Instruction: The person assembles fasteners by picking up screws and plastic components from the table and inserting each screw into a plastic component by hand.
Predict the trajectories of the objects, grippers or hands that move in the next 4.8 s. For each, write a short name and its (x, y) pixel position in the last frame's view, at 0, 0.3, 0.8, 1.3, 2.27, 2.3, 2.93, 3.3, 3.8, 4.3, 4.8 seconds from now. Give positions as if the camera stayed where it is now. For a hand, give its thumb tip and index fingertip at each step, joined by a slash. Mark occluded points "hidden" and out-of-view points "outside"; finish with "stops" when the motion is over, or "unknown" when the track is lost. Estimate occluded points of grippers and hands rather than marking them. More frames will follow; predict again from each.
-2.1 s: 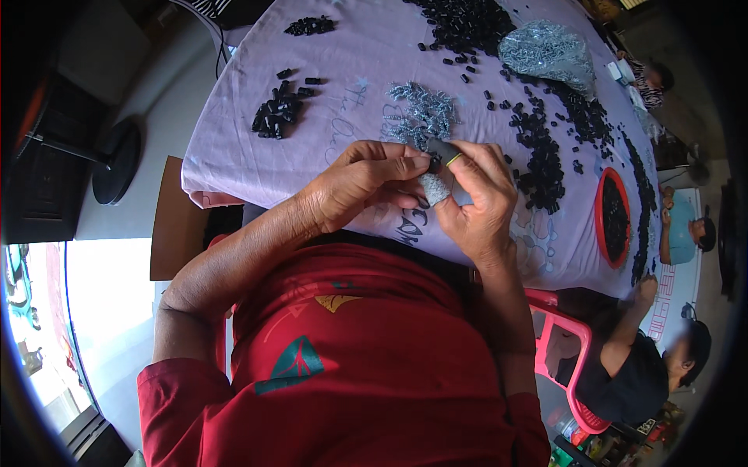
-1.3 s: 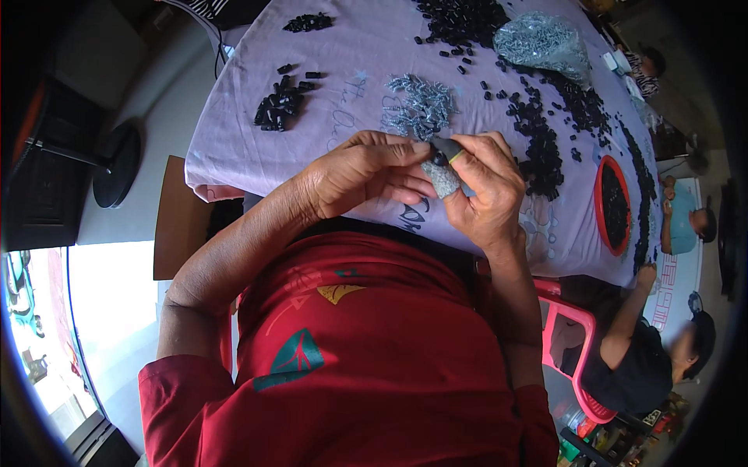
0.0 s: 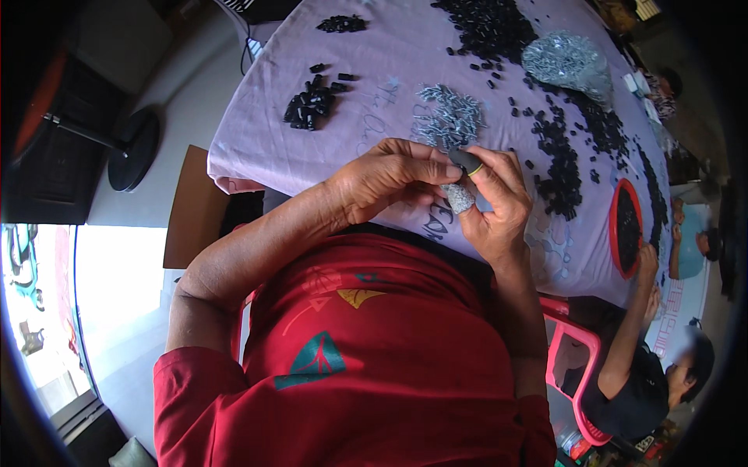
left hand: (453, 172)/(457, 177) (446, 163)/(447, 172) (453, 167)/(449, 176) (338, 90)/(330, 81) (422, 172)/(440, 143) (423, 173)/(441, 145) (423, 169)/(440, 138) (424, 170)/(439, 141) (422, 161)/(435, 136) (443, 160)/(448, 147) (433, 139)/(441, 141)
right hand: (456, 180)/(460, 153) (452, 180)/(457, 153) (455, 179)/(456, 153) (483, 166)/(483, 147) (525, 125)/(524, 115) (522, 127)/(521, 117) (508, 159)/(508, 145) (525, 164)/(527, 154) (507, 155)/(515, 150) (467, 169)/(478, 152) (493, 149)/(496, 136)

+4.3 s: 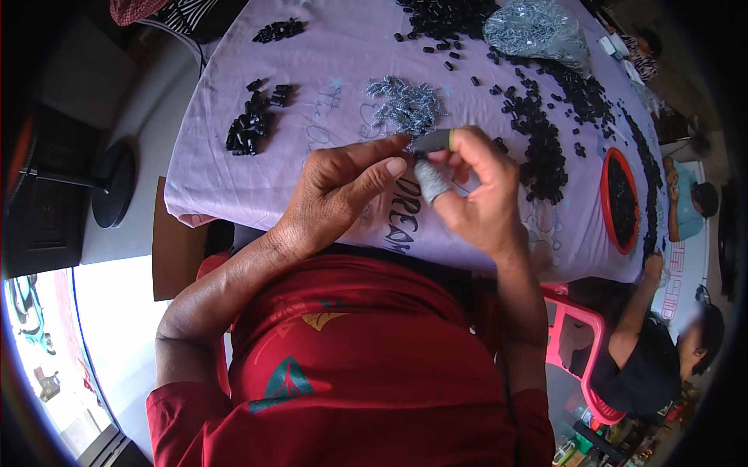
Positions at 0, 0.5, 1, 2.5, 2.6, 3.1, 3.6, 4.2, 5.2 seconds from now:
small black plastic component: hidden hidden (379, 140) hidden hidden hidden hidden (391, 152) (398, 165)
small silver screw: (410, 149) hidden hidden (400, 157) (399, 154) (401, 150) (398, 136) (415, 142) hidden
left hand: (396, 166)/(403, 148) (381, 144)/(395, 143) (375, 147)/(390, 134) (391, 165)/(392, 155) (391, 165)/(391, 157) (390, 160)/(392, 157) (382, 146)/(386, 145) (391, 156)/(405, 148) (395, 176)/(394, 161)
right hand: (428, 170)/(437, 149) (458, 140)/(460, 126) (462, 150)/(454, 130) (412, 159)/(404, 144) (411, 159)/(402, 145) (413, 161)/(410, 147) (427, 151)/(427, 131) (429, 155)/(431, 141) (428, 174)/(418, 154)

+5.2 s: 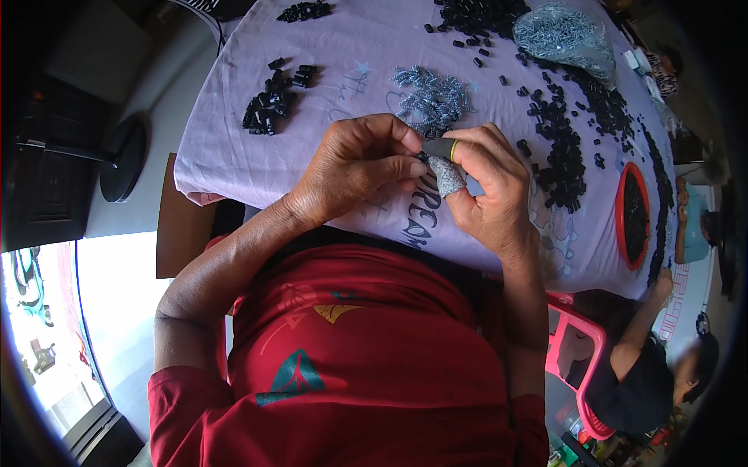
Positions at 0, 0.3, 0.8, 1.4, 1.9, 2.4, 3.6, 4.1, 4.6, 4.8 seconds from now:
left hand: (418, 169)/(418, 153) (417, 161)/(420, 150) (410, 158)/(415, 146) (411, 161)/(414, 152) (413, 161)/(417, 152) (413, 159)/(419, 150) (418, 179)/(417, 172) (424, 182)/(425, 172) (420, 174)/(425, 162) (420, 173)/(424, 161)
right hand: (452, 169)/(444, 148) (487, 151)/(485, 132) (534, 151)/(536, 142) (537, 107)/(535, 96) (526, 107)/(524, 104) (511, 115)/(508, 105) (450, 175)/(441, 156) (455, 172)/(445, 153) (452, 177)/(438, 153) (453, 177)/(441, 153)

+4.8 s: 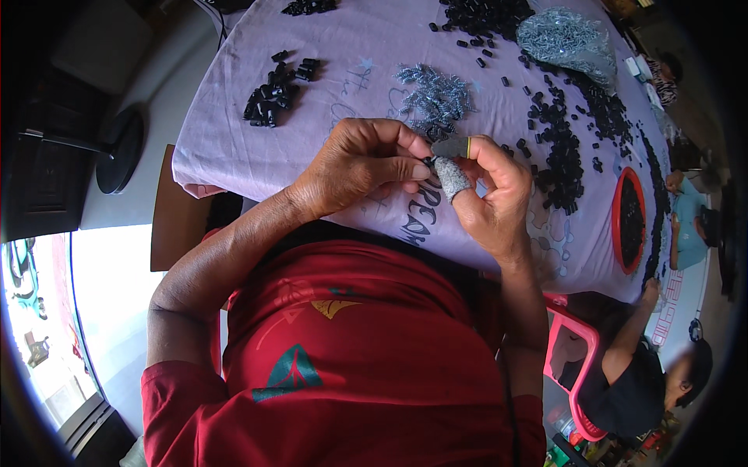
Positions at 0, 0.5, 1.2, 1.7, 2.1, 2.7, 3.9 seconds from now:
small black plastic component: (428, 161) (430, 161) (432, 160) (426, 168) (429, 180) hidden (429, 149)
left hand: (422, 170)/(426, 158) (423, 166)/(427, 157) (423, 166)/(429, 157) (420, 172)/(424, 169) (423, 183)/(423, 182) (425, 167)/(426, 163) (431, 157)/(437, 166)
right hand: (454, 175)/(444, 150) (453, 172)/(446, 151) (454, 175)/(447, 155) (448, 179)/(451, 169) (444, 192)/(450, 184) (450, 174)/(449, 156) (445, 173)/(444, 146)

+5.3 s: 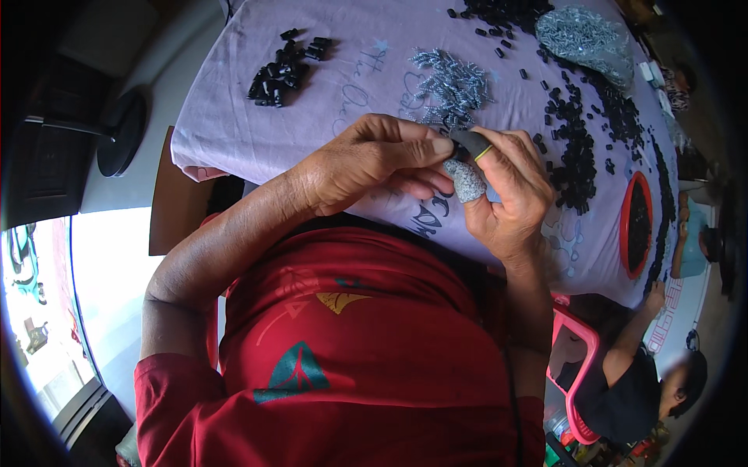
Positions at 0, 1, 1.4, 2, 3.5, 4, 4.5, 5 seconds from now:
small black plastic component: (456, 149) (458, 155) (454, 156) (385, 71) hidden hidden hidden hidden
left hand: (447, 143)/(455, 158) (447, 150)/(452, 159) (446, 149)/(447, 157) (377, 82)/(373, 74) (432, 164)/(439, 154) unknown
right hand: (463, 162)/(467, 134) (459, 164)/(458, 135) (457, 166)/(458, 135) (464, 158)/(459, 130) (480, 160)/(471, 136) stops

